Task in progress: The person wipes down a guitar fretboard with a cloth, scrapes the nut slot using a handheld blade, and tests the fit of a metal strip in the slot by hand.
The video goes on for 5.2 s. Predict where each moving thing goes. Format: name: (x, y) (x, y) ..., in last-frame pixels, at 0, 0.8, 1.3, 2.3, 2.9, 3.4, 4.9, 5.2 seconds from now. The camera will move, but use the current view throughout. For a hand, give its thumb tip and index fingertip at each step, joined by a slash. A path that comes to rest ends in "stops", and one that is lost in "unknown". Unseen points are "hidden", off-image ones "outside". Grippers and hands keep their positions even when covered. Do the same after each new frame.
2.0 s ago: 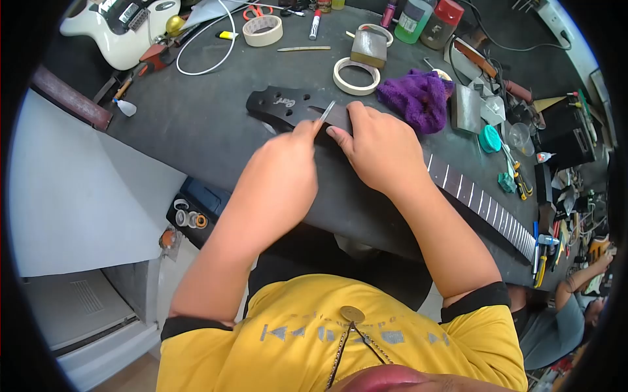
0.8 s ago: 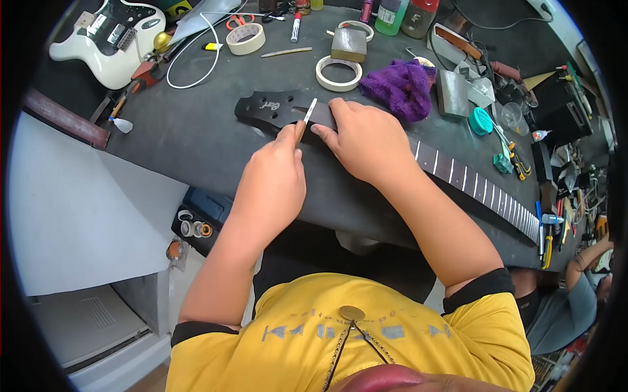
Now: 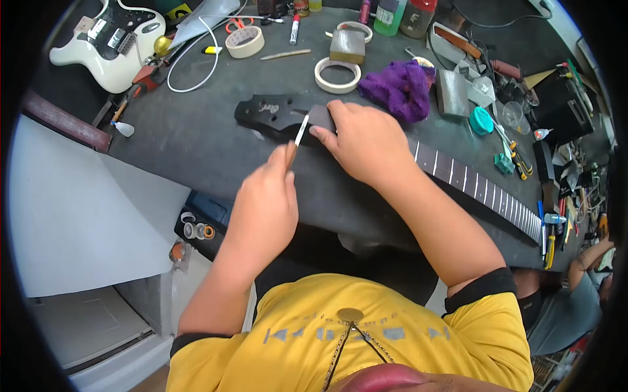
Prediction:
small file with wooden handle: (295, 145) (259, 128) (271, 132) (299, 124) (299, 130) (297, 138) stops
left hand: (289, 170)/(292, 147) (258, 165)/(255, 132) (261, 170)/(259, 135) (286, 155)/(294, 129) (290, 155)/(295, 129) (290, 161)/(294, 135) (285, 162)/(290, 131) (290, 157)/(292, 129)
right hand: (318, 134)/(342, 122) (314, 134)/(334, 114) (317, 135)/(333, 113) (317, 132)/(336, 114) (316, 133)/(340, 121) stops

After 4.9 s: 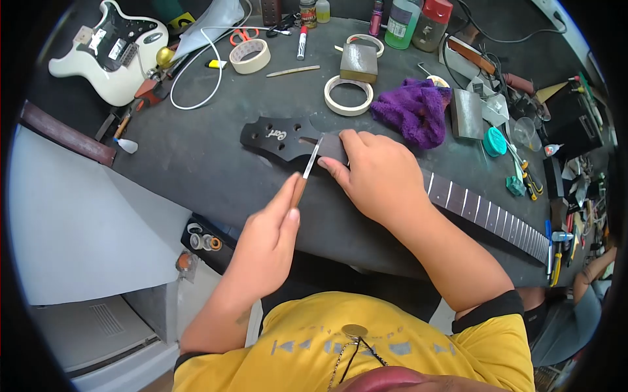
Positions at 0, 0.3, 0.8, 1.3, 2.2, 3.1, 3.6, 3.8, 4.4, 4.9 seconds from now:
small file with wooden handle: (304, 178) (305, 175) (316, 148) (229, 135) hidden hidden hidden hidden hidden hidden
left hand: (294, 198)/(299, 162) (300, 194)/(302, 160) (307, 176)/(313, 141) (231, 168)/(226, 145) unknown
right hand: (328, 162)/(353, 149) (327, 163)/(353, 150) (327, 163)/(352, 150) (329, 164)/(352, 147) (339, 178)/(331, 135) (337, 179)/(340, 131) (339, 175)/(344, 141) (342, 173)/(346, 143) (347, 172)/(335, 119) (346, 174)/(333, 124)

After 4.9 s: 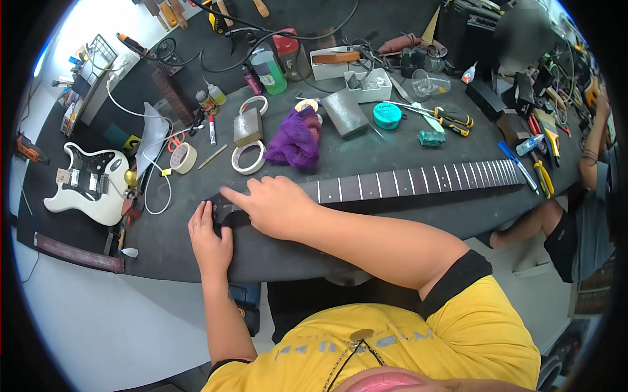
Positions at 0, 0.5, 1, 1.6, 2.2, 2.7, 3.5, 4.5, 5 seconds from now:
purple cloth: (295, 140) (300, 137) (188, 124) (221, 118) stops
guitar neck with black headstock: (322, 191) (322, 191) (322, 191) (322, 191) (322, 191) (322, 191) (322, 191) (322, 191) (323, 208)
left hand: (217, 228)/(204, 201) (308, 133)/(274, 133) (176, 127)/(182, 129) (244, 145)/(237, 146) (272, 160)/(263, 158) (271, 164)/(264, 160) (273, 163)/(268, 156) (174, 157)/(178, 156) (279, 140)/(289, 132)
right hand: (258, 216)/(231, 188) (262, 218)/(257, 206) (261, 220)/(244, 190) (258, 223)/(242, 191) (258, 222)/(252, 204) (260, 223)/(256, 210) (262, 221)/(259, 210) (260, 223)/(242, 190) (257, 232)/(242, 210)

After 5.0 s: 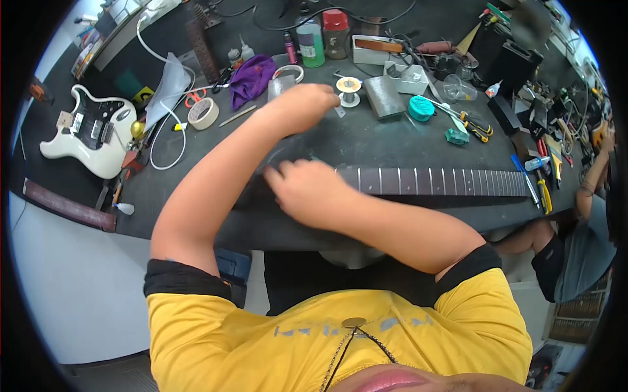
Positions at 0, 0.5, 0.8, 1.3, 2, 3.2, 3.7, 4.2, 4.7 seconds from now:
thin metal blade strip: (339, 110) hidden hidden hidden (337, 110) (215, 168) (231, 169) stops
guitar neck with black headstock: (360, 180) (362, 179) (362, 179) (362, 179) (362, 179) (297, 182) (268, 163) stops
left hand: (319, 109)/(329, 104) (330, 106)/(333, 102) (334, 110)/(340, 106) (325, 116)/(332, 111) (321, 109)/(330, 101) (209, 175)/(207, 167) (219, 180)/(214, 170) stops
right hand: (285, 196)/(272, 171) (289, 192)/(277, 168) (287, 191)/(282, 175) (287, 192)/(276, 169) (288, 194)/(282, 178) (226, 168)/(233, 153) (223, 152)/(221, 151) (227, 155)/(224, 154) (228, 157)/(228, 156)

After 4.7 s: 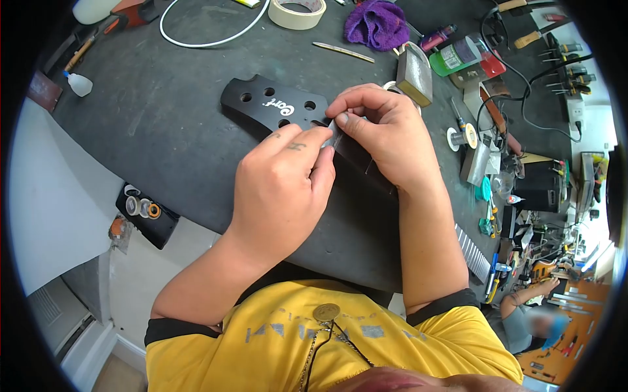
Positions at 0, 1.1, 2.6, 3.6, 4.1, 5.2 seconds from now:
right hand: (337, 116)/(331, 110) (342, 113)/(333, 111) (349, 114)/(334, 107) (342, 125)/(330, 119) stops

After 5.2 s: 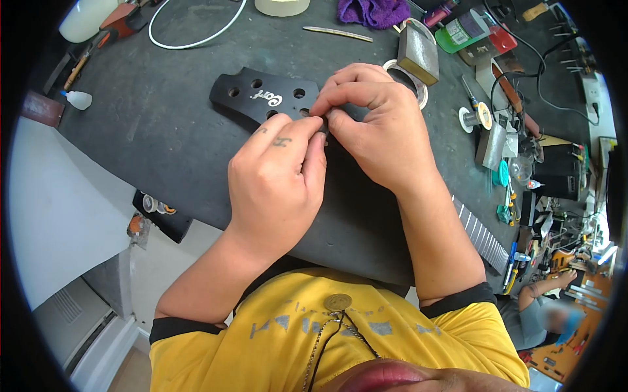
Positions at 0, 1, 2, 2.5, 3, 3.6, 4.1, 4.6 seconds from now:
thin metal blade strip: (325, 127) (325, 116) (326, 117) (327, 119) (325, 119) (298, 98) (322, 111) (323, 114)
left hand: (311, 135)/(315, 122) (310, 129)/(313, 114) (317, 134)/(319, 120) (314, 135)/(320, 119) (313, 125)/(313, 112) (281, 127)/(284, 109) (299, 137)/(300, 121) (305, 140)/(311, 119)
right hand: (333, 113)/(321, 107) (338, 94)/(324, 86) (335, 100)/(325, 98) (336, 105)/(324, 102) (337, 99)/(325, 94) (367, 73)/(357, 60) (341, 78)/(332, 68) (325, 100)/(318, 93)

